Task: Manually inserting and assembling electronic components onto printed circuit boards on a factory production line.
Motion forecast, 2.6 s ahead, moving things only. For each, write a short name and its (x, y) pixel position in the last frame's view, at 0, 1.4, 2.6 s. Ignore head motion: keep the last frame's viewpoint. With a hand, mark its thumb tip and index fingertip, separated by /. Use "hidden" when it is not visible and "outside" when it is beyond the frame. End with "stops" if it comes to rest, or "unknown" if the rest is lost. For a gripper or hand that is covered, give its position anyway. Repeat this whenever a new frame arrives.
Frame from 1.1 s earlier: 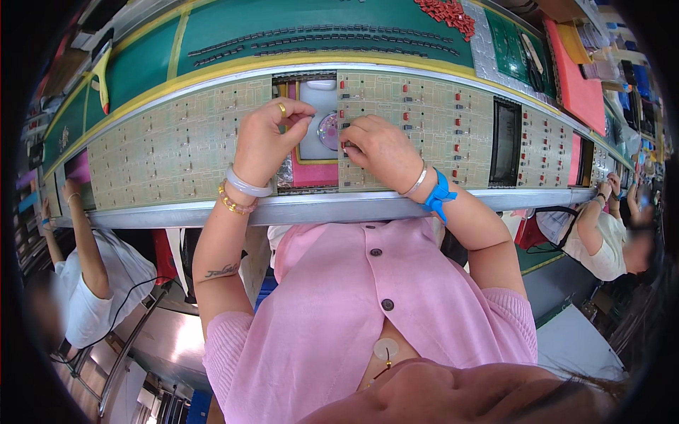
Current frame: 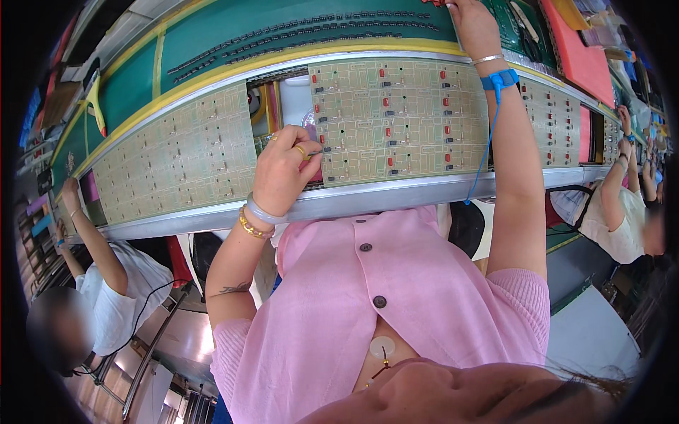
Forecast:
left hand: (317, 159)/(316, 150) outside (323, 185)/(323, 179)
right hand: (451, 6)/(450, 5) (344, 171)/(340, 162) (366, 213)/(362, 204)

